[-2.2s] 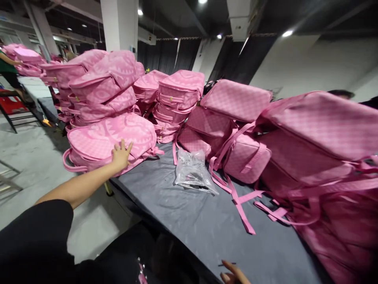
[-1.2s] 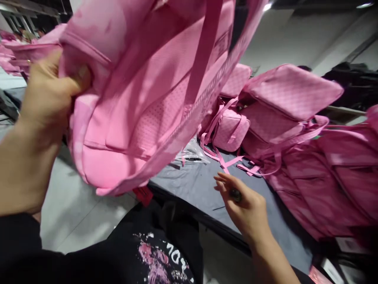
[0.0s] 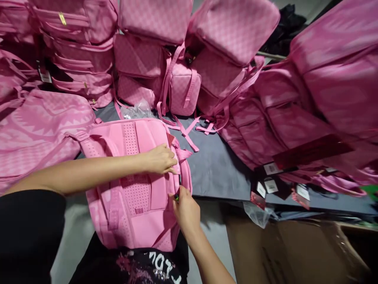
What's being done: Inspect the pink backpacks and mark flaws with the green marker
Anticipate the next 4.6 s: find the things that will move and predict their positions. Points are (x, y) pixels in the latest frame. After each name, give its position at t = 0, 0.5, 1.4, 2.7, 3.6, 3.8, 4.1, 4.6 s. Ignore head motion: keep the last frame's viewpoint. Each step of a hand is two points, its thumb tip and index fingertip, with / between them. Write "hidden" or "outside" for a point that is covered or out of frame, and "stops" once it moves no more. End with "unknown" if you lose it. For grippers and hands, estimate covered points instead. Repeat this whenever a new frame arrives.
pink patterned backpack: (135, 183) (138, 180) (136, 178) (132, 178) (136, 170) (134, 168) (134, 166) (130, 162)
green marker: (177, 196) (173, 193) (161, 159) (182, 150) (181, 160) (179, 158) (177, 155) (210, 160)
left hand: (177, 172)/(170, 163) (159, 165)/(158, 157) (156, 159)/(154, 154) (153, 148)/(153, 134) (163, 159)/(159, 159) (162, 156)/(159, 158) (161, 154)/(159, 157) (162, 157)/(157, 158)
right hand: (174, 193)/(177, 191) (170, 190)/(174, 190) (161, 156)/(157, 158) (188, 134)/(176, 140) (169, 156)/(171, 159) (166, 155)/(169, 158) (164, 153)/(167, 157) (192, 157)/(193, 159)

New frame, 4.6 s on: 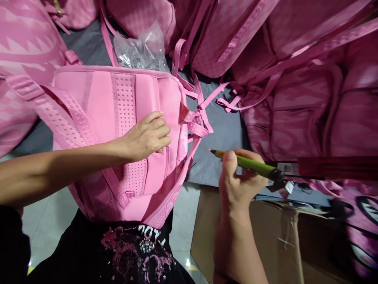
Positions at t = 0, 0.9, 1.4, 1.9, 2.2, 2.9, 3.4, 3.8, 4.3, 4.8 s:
pink patterned backpack: (121, 144) (133, 156) (143, 177) (157, 239) (157, 218) (152, 198) (153, 187) (151, 185) stops
green marker: (247, 164) (209, 152) (230, 238) (179, 222) (172, 221) (185, 185) (180, 173) (175, 172) stops
left hand: (169, 142)/(161, 141) (168, 146)/(164, 138) (184, 201)/(162, 173) (161, 172)/(188, 140) (159, 159)/(183, 120) (162, 152)/(187, 123) (159, 149)/(182, 121) (160, 147)/(181, 121) (160, 146)/(180, 120) (159, 144)/(180, 121)
right hand: (216, 152)/(216, 153) (188, 146)/(188, 147) (204, 218)/(210, 231) (167, 210)/(167, 220) (157, 214)/(160, 209) (175, 184)/(170, 171) (169, 175)/(164, 168) (164, 171)/(159, 166) (164, 170)/(159, 163) (162, 169)/(160, 163)

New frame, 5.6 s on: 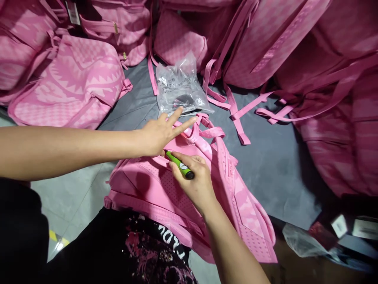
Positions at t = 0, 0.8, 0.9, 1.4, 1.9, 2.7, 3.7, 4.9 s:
pink patterned backpack: (183, 188) (185, 187) (184, 186) (182, 185) (179, 187) (171, 177) (173, 166) (174, 188)
green marker: (180, 165) (180, 161) (174, 159) (174, 157) (175, 159) hidden (228, 124) hidden
left hand: (161, 150)/(195, 118) (158, 142)/(192, 122) (157, 142)/(191, 122) (159, 140)/(190, 123) (158, 140)/(189, 123) (152, 140)/(185, 125) (150, 142)/(185, 125) (154, 135)/(187, 122)
right hand: (170, 162)/(168, 153) (168, 156)/(166, 149) (168, 157)/(165, 149) (166, 156)/(164, 148) (166, 155)/(165, 148) (207, 116)/(201, 117) (198, 125)/(199, 124) (210, 134)/(214, 133)

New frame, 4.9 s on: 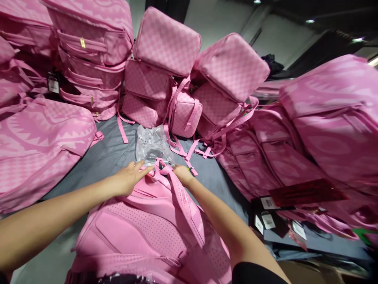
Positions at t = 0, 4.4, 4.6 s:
pink patterned backpack: (41, 148) outside outside
green marker: hidden (185, 221) (150, 192)
left hand: (128, 182)/(154, 168) outside outside
right hand: (171, 173)/(173, 172) (166, 217)/(163, 204) (136, 193)/(138, 185)

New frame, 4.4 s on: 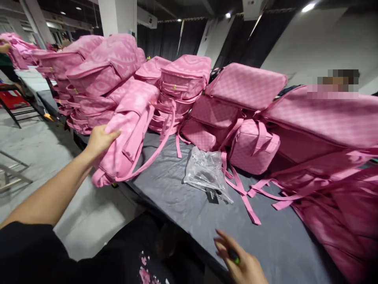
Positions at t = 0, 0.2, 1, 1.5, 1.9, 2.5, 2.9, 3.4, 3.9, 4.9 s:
pink patterned backpack: (127, 133) (101, 154) (173, 158) (175, 213) (179, 208) (188, 201) (185, 201) (187, 202) (187, 198) (187, 194)
green marker: (233, 256) (198, 204) (241, 216) outside (229, 234) (225, 214) (229, 228) (235, 238) (242, 246) (241, 233)
left hand: (121, 133)/(116, 137) (87, 156)/(87, 160) (122, 197)/(132, 202) (180, 226)/(187, 211) (190, 243)/(190, 246) (202, 217)/(211, 220) (220, 217)/(212, 206) (214, 213)/(210, 197) (214, 215)/(210, 203) (217, 210)/(209, 209)
right hand: (211, 234)/(208, 224) (186, 197)/(187, 194) (232, 206)/(225, 199) (206, 281)/(211, 282) (235, 234)/(229, 216) (211, 206)/(226, 200) (215, 221)/(233, 216) (223, 227)/(232, 224) (230, 230)/(231, 229) (228, 219)/(226, 219)

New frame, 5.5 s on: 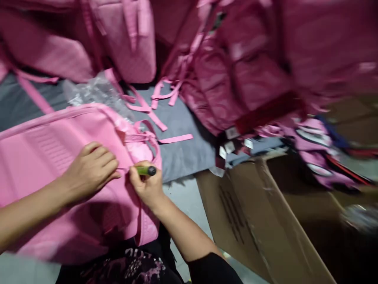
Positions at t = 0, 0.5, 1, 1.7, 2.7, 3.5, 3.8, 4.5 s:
pink patterned backpack: (77, 185) (121, 208) (122, 260) (118, 208) (113, 198) (112, 198) (109, 200) (109, 204)
green marker: (144, 170) (129, 229) (138, 223) (138, 191) (135, 176) (137, 174) (135, 175) (136, 177)
right hand: (132, 168)/(131, 171) (107, 244)/(100, 216) (117, 230)/(107, 221) (128, 192)/(125, 178) (128, 180)/(119, 176) (134, 176)/(118, 175) (136, 176)/(117, 174) (134, 179)/(120, 176)

